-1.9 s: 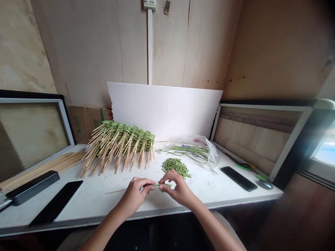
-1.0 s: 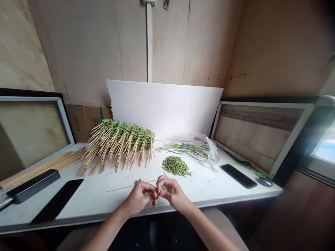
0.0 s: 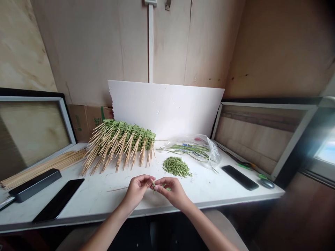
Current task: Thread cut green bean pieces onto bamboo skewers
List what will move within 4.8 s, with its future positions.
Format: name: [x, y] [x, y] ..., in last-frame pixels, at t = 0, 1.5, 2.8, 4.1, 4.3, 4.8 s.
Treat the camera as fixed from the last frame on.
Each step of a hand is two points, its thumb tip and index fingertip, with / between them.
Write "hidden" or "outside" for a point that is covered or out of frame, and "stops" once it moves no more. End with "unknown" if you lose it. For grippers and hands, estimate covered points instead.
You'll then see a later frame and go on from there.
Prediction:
bamboo skewer: [132, 187] [147, 167] [152, 170] [154, 173] [156, 175] [150, 168]
cut green bean pieces: [153, 188] [151, 166] [155, 168] [158, 171] [160, 172] [154, 166]
cut green bean pieces: hidden [175, 167] [180, 161] [174, 166] [168, 170] [160, 164]
left hand: [154, 178]/[155, 180] [137, 172]/[136, 172] [141, 177]/[140, 178] [143, 178]/[142, 181] [144, 179]/[144, 182] [141, 174]/[141, 176]
right hand: [155, 186]/[154, 184] [179, 162]/[177, 162] [181, 161]/[178, 161] [175, 166]/[173, 168] [169, 170]/[168, 172] [171, 168]/[168, 166]

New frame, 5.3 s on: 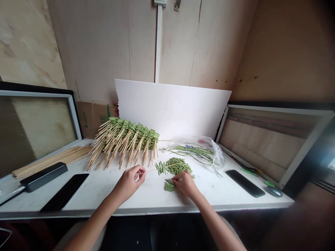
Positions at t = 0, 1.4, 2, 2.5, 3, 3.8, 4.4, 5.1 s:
bamboo skewer: [154, 169] [155, 170] [157, 171] [158, 170] [159, 172] [163, 176] [154, 167] [159, 171]
cut green bean pieces: [158, 168] [159, 168] [160, 169] [161, 168] [162, 170] [167, 172] [158, 165] [162, 170]
cut green bean pieces: [172, 181] [180, 166] [181, 165] [181, 163] [180, 165] [174, 170] hidden hidden
cut green bean pieces: hidden hidden hidden hidden hidden hidden [172, 182] [184, 162]
left hand: [145, 174]/[144, 176] [146, 175]/[144, 178] [147, 175]/[145, 179] [147, 174]/[146, 178] [148, 177]/[148, 181] [152, 180]/[152, 184] [146, 172]/[146, 173] [149, 176]/[148, 178]
right hand: [170, 179]/[172, 182] [184, 162]/[180, 162] [184, 163]/[180, 163] [185, 162]/[182, 161] [185, 163]/[182, 163] [177, 168]/[175, 168] [172, 179]/[175, 180] [187, 162]/[183, 162]

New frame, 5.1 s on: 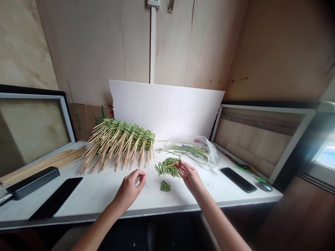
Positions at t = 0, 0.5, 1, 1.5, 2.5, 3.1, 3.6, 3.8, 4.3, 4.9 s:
cut green bean pieces: [179, 161] [178, 163] [176, 167] [174, 168] hidden hidden hidden hidden hidden hidden
cut green bean pieces: hidden hidden hidden hidden [165, 185] [175, 169] [178, 164] [178, 164] [179, 163] [178, 167]
right hand: [182, 161]/[178, 162] [181, 162]/[178, 164] [179, 164]/[177, 165] [178, 165]/[175, 166] [166, 186]/[165, 188] [177, 166]/[174, 168] [181, 161]/[177, 163] [181, 162]/[177, 164] [182, 162]/[178, 164] [181, 164]/[179, 167]

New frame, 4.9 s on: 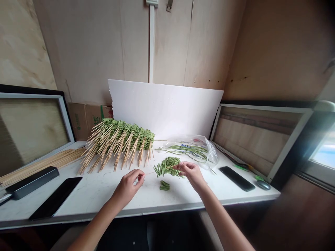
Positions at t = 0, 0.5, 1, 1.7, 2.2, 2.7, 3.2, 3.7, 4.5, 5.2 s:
cut green bean pieces: [177, 166] [170, 169] hidden hidden hidden hidden hidden hidden hidden hidden
cut green bean pieces: hidden hidden hidden [165, 177] [177, 161] stops
right hand: [179, 163]/[178, 166] [172, 166]/[170, 169] [168, 170]/[165, 171] [167, 177]/[167, 179] [179, 162]/[177, 163] [179, 160]/[176, 163] [178, 161]/[175, 163] [176, 163]/[174, 163] [177, 162]/[175, 162] [174, 164]/[172, 164]

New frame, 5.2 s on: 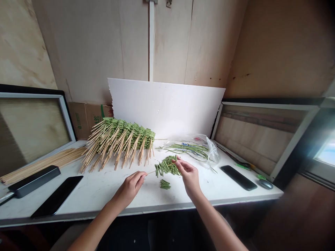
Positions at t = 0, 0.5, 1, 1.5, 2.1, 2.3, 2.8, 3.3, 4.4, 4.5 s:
cut green bean pieces: [158, 169] [158, 170] [152, 166] [152, 167] [154, 167] [155, 168] [155, 168] [155, 169] [152, 165] [153, 167]
cut green bean pieces: [176, 160] [169, 165] hidden hidden hidden hidden hidden hidden hidden hidden
cut green bean pieces: hidden hidden [166, 182] [167, 181] [174, 165] [172, 164] [176, 162] [176, 163] hidden hidden
left hand: [145, 178]/[148, 178] [144, 177]/[148, 177] [140, 173]/[142, 174] [140, 174]/[143, 174] [142, 175]/[143, 175] [142, 175]/[144, 175] [142, 175]/[145, 175] [142, 176]/[146, 176] [140, 173]/[142, 173] [140, 173]/[143, 173]
right hand: [174, 163]/[172, 163] [170, 166]/[169, 169] [165, 176]/[165, 177] [167, 178]/[166, 180] [178, 161]/[174, 162] [178, 161]/[175, 162] [178, 161]/[175, 161] [177, 163]/[176, 162] [165, 176]/[165, 177] [164, 184]/[164, 183]

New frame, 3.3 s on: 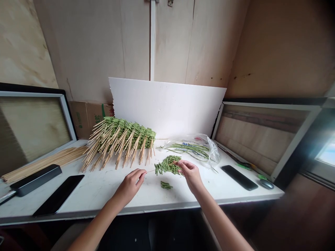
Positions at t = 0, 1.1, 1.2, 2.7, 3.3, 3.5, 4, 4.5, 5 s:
bamboo skewer: [155, 170] [153, 165] [153, 167] [155, 168] [154, 170] [155, 173] [158, 176] stops
cut green bean pieces: [157, 169] [154, 165] [154, 166] [156, 167] [155, 169] [157, 172] [159, 176] stops
cut green bean pieces: hidden [166, 185] [165, 183] [180, 162] [178, 170] stops
left hand: [144, 175]/[147, 175] [142, 172]/[144, 172] [142, 172]/[144, 173] [145, 174]/[147, 174] [143, 175]/[146, 176] [145, 177]/[147, 179] [148, 180]/[150, 182] stops
right hand: [179, 162]/[178, 162] [167, 175]/[166, 176] [166, 183]/[165, 183] [182, 160]/[181, 158] [181, 167]/[179, 166] [182, 170]/[180, 169] stops

